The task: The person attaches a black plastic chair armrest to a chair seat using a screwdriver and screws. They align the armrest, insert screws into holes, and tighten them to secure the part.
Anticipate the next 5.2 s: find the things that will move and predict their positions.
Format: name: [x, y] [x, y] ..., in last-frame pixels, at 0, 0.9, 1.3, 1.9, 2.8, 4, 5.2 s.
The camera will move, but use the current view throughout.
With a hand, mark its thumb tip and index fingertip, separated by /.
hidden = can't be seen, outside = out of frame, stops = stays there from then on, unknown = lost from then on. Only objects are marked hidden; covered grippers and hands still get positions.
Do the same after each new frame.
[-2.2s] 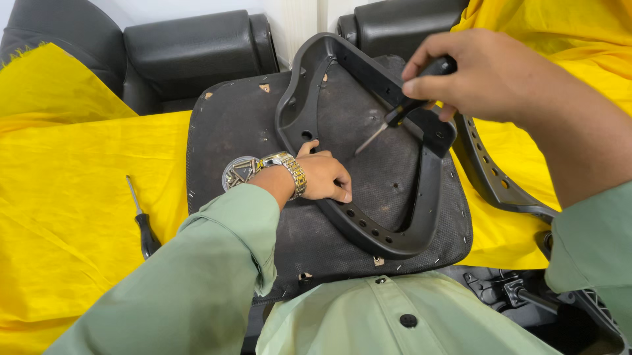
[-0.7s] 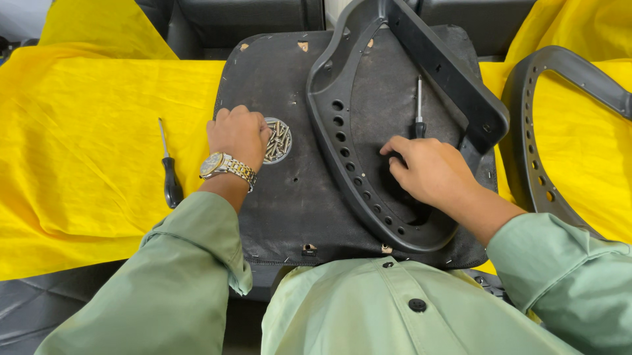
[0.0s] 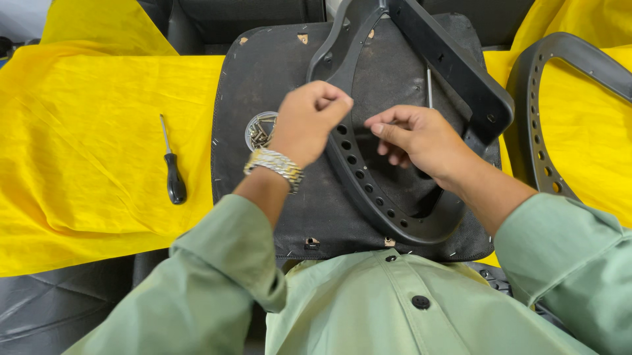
left hand: [346, 104]/[342, 106] [329, 94]/[325, 77] [336, 79]/[311, 55] [329, 76]/[338, 99] [341, 98]/[337, 104] stops
right hand: [377, 128]/[368, 128] [380, 125]/[377, 133] [373, 123]/[376, 133] [379, 124]/[382, 133] [375, 87]/[374, 95] [352, 111]/[359, 119] [366, 87]/[373, 91]

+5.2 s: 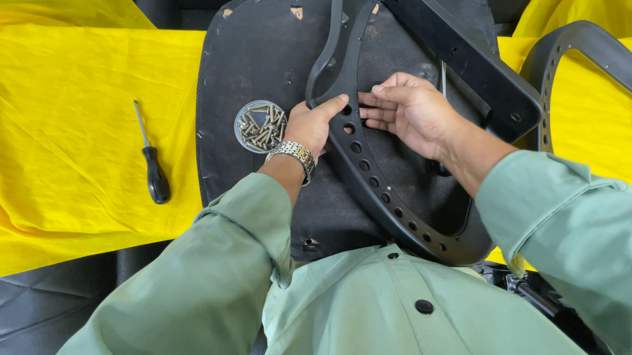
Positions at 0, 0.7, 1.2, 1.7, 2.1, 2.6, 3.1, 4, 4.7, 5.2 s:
black-handled screwdriver: [443, 104] [443, 104] [443, 104] [443, 104] [443, 104] [443, 104] [443, 104] [432, 118] [429, 89] [400, 91]
left hand: [344, 94]/[338, 101] [345, 94]/[340, 102] [345, 95]/[338, 104] [345, 94]/[340, 105] [345, 94]/[343, 105] [345, 95]/[341, 106] [347, 95]/[341, 103] [348, 98]/[340, 103] [345, 107]/[332, 112] [344, 107]/[328, 114]
right hand: [376, 87]/[383, 91] [360, 112]/[366, 116] [358, 110]/[366, 114] [359, 110]/[357, 115] [361, 109]/[360, 115] [368, 107]/[360, 114] [365, 118]/[361, 134] [445, 150]/[464, 100] [455, 84]/[490, 36] [412, 94]/[434, 45]

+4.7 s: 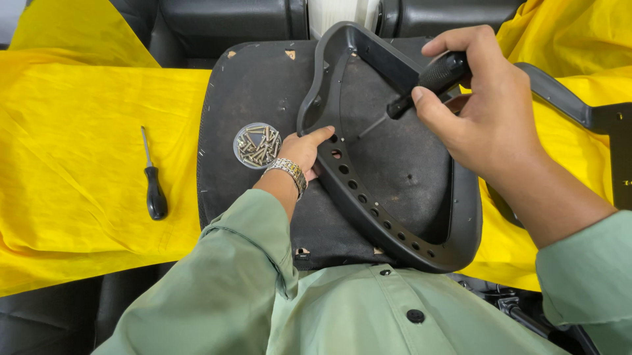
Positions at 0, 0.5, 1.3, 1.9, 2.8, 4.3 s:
black-handled screwdriver: [401, 106] [376, 107] [375, 106] [372, 103] [374, 104] [356, 93]
right hand: [418, 94]/[440, 54] [383, 102]/[396, 61] [381, 100]/[393, 61] [365, 95]/[384, 64] [376, 85]/[399, 58] [359, 66]/[360, 38]

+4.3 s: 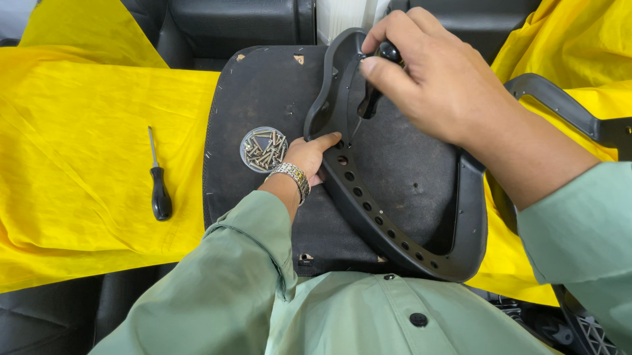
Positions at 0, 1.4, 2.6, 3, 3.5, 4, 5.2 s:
black-handled screwdriver: [369, 102] [374, 114] [379, 111] [376, 113] [381, 105] [391, 119] hidden
small metal screw: [350, 144] [354, 141] [353, 145] [354, 147] [361, 146] [366, 146] [369, 141]
left hand: [338, 133]/[325, 141] [339, 132]/[327, 141] [339, 135]/[336, 142] [340, 135]/[334, 142] [338, 136]/[340, 144] [337, 139]/[339, 147] [339, 131]/[341, 139]
right hand: [373, 75]/[375, 47] [372, 83]/[373, 65] [381, 90]/[393, 75] [389, 108]/[365, 63] [380, 121]/[362, 74] [398, 124]/[394, 81] [369, 125]/[378, 107]

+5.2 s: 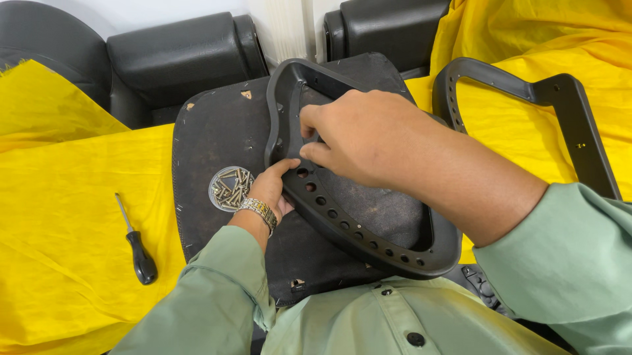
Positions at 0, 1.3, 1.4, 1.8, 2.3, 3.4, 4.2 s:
black-handled screwdriver: hidden [327, 148] [325, 148] [331, 138] [323, 138] [330, 133] [333, 147]
right hand: [311, 156]/[317, 136] [339, 152]/[310, 116] [336, 154]/[311, 121] [324, 148]/[320, 111] [319, 152]/[329, 134] [330, 147]/[325, 109] [348, 153]/[320, 112]

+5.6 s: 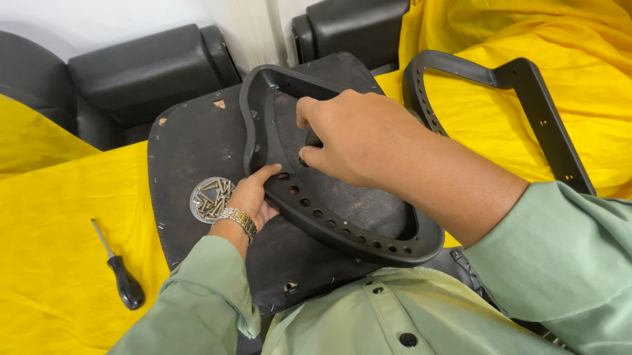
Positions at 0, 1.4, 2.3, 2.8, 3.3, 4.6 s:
black-handled screwdriver: [310, 143] [291, 139] [289, 142] [297, 153] [296, 159] [324, 167]
small metal screw: [295, 175] [288, 177] [281, 182] [283, 181] [283, 181] [292, 183]
right hand: [310, 156]/[312, 123] [295, 149]/[304, 114] [292, 152]/[280, 120] [290, 147]/[295, 113] [286, 137]/[302, 130] [328, 185]/[325, 167]

